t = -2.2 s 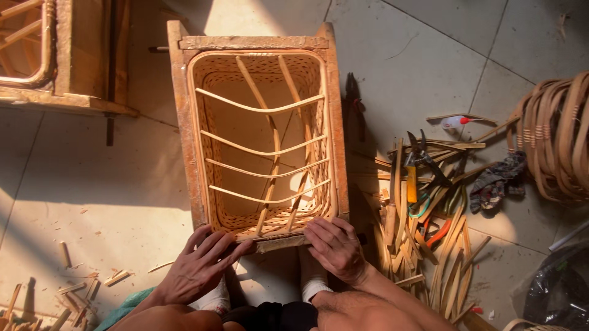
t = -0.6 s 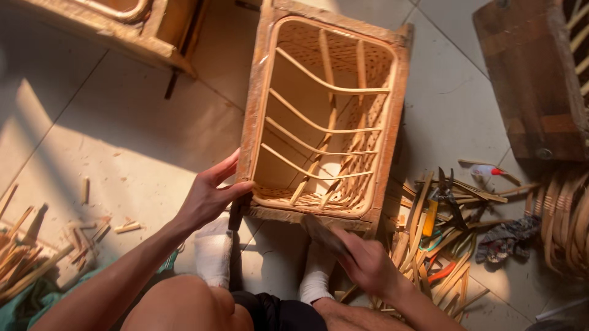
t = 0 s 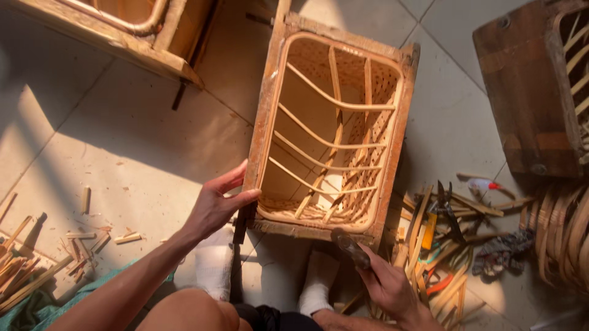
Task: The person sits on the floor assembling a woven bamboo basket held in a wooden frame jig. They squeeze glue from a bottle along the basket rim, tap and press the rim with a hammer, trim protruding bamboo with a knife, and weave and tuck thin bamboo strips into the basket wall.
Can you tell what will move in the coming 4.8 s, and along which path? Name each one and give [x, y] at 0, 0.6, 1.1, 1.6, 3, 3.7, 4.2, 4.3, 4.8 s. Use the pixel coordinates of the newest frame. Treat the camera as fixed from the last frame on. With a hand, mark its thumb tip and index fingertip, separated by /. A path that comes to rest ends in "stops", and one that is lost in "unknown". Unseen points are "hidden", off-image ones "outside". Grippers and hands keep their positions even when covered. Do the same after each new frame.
wooden frame jig with woven bamboo basket: [329, 131] [328, 130] [328, 128] [326, 135] [287, 128] [294, 155] [317, 153] stops
dark hammer: [355, 253] [282, 161] [275, 174] [296, 112] [343, 266] [343, 266] hidden hidden hidden
white glue bottle with red nozzle: [481, 185] [481, 185] [481, 185] [481, 185] [481, 185] [492, 173] [365, 77] [356, 71] [349, 62]
left hand: [256, 192]/[247, 157] [242, 205]/[245, 182] [249, 209]/[246, 177] [247, 222]/[237, 183] [240, 236]/[256, 209] [250, 247]/[264, 225] [290, 66]/[266, 25] [286, 67]/[267, 29] [287, 67]/[266, 31]
right hand: [358, 268]/[360, 242] [286, 177]/[279, 158] [282, 191]/[276, 164] [306, 129]/[301, 102] [373, 259]/[371, 268] [488, 166]/[497, 167] [360, 93]/[371, 65] [358, 88]/[365, 58] [354, 79]/[357, 50]

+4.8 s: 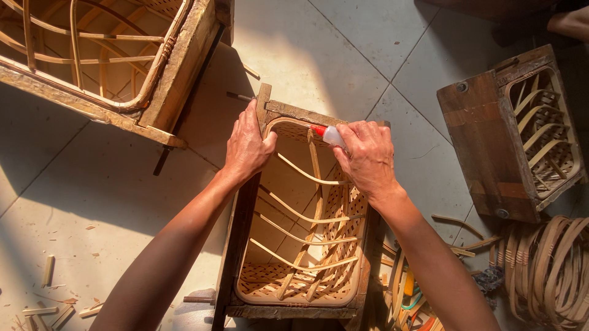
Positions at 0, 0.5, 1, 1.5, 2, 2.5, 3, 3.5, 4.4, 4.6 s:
wooden frame jig with woven bamboo basket: [304, 211] [301, 211] [301, 212] [302, 214] [302, 215] [300, 218] [298, 218] stops
white glue bottle with red nozzle: [331, 136] [331, 136] [351, 142] [372, 147] [376, 149] [399, 155] [411, 171] [380, 216] [374, 247] [372, 263]
right hand: [337, 150]/[338, 127] [337, 147]/[338, 127] [353, 154]/[357, 133] [373, 158]/[378, 139] [378, 159]/[382, 144] [397, 163]/[404, 149] [405, 179]/[415, 165] [385, 213]/[376, 220] [377, 244]/[371, 253] [377, 261]/[368, 268]

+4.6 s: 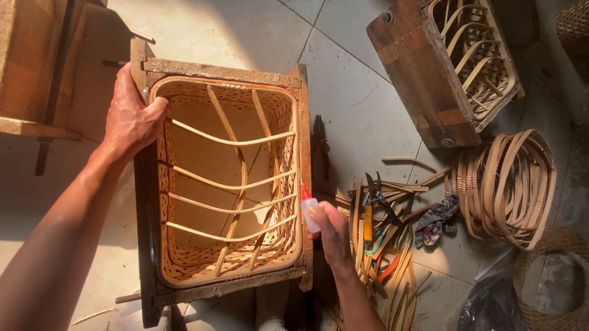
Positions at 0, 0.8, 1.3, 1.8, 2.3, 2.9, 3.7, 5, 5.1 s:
wooden frame jig with woven bamboo basket: [225, 182] [227, 179] [228, 181] [228, 180] [233, 175] [233, 175] [236, 172] stops
white glue bottle with red nozzle: [310, 211] [310, 248] [311, 263] [314, 288] [313, 279] [312, 277] [286, 285] [242, 284] [238, 286]
left hand: [161, 98]/[137, 60] [171, 96]/[132, 66] [161, 195]/[137, 163] [162, 242]/[143, 209] [172, 291]/[153, 242] [174, 292]/[155, 245] [176, 289]/[155, 240] [174, 286]/[159, 240] [175, 286]/[160, 241]
right hand: [315, 209]/[310, 218] [313, 244]/[308, 254] [315, 262]/[308, 266] [319, 288]/[310, 288] [312, 290]/[315, 266] [315, 290]/[315, 267] [286, 293]/[285, 271] [250, 291]/[246, 274] [245, 290]/[241, 273]

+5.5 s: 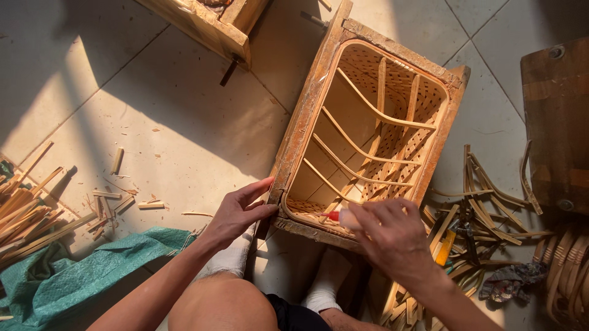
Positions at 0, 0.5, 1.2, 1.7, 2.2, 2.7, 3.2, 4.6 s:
wooden frame jig with woven bamboo basket: [366, 140] [366, 142] [365, 142] [363, 144] [359, 144] [358, 145] [357, 147] [352, 151]
white glue bottle with red nozzle: [346, 219] [314, 166] [327, 129] [323, 128] [331, 106] [338, 81] [360, 50] [386, 10]
right hand: [349, 228]/[351, 205] [324, 165]/[312, 150] [339, 122]/[327, 114] [337, 120]/[326, 115] [344, 94]/[334, 91] [352, 72]/[341, 62] [380, 43]/[361, 30] [399, 1]/outside

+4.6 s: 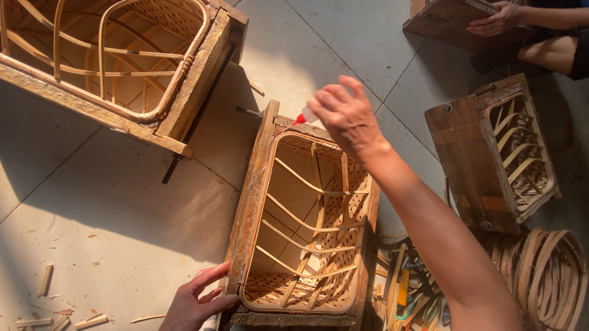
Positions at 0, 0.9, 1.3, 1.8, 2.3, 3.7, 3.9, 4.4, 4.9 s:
wooden frame jig with woven bamboo basket: [306, 221] [305, 223] [300, 224] [300, 227] [296, 227] [282, 224] [284, 223] [286, 223] [289, 222]
white glue bottle with red nozzle: [310, 114] [337, 149] [345, 155] [368, 163] [388, 169] [376, 257] [371, 273] [369, 276] [367, 296]
left hand: [234, 295]/[230, 265] [233, 295]/[228, 265] [230, 297]/[226, 264] [226, 297]/[223, 265] [217, 300]/[217, 268] [205, 303]/[203, 271] [207, 302]/[205, 272] [210, 302]/[208, 272] [213, 303]/[212, 271]
right hand: [319, 107]/[311, 100] [341, 160]/[344, 140] [347, 165]/[352, 149] [371, 171]/[375, 156] [390, 176]/[396, 162] [382, 255]/[366, 256] [379, 272]/[364, 276] [376, 272]/[365, 283] [374, 293]/[358, 298]

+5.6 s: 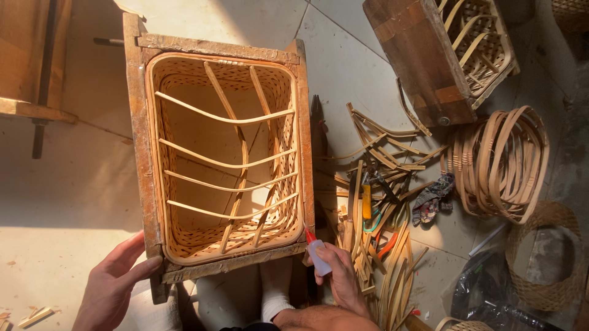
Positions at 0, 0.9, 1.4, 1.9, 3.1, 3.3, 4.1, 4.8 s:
wooden frame jig with woven bamboo basket: [224, 158] [230, 150] [234, 147] [237, 147] [233, 143] [231, 145] [235, 146] [234, 149]
white glue bottle with red nozzle: [318, 256] [313, 253] [295, 256] [274, 259] [255, 256] [245, 236] [180, 202] [187, 107]
left hand: [153, 261]/[151, 232] [175, 278]/[155, 239] [179, 274]/[160, 236] [181, 270]/[162, 233] [183, 266]/[164, 228] [176, 263]/[162, 227] stops
right hand: [322, 250]/[309, 251] [320, 265]/[318, 242] [301, 270]/[297, 244] [278, 269]/[275, 248] [260, 263]/[259, 246] [253, 249]/[245, 223] [192, 195]/[167, 190] [200, 102]/[174, 85]

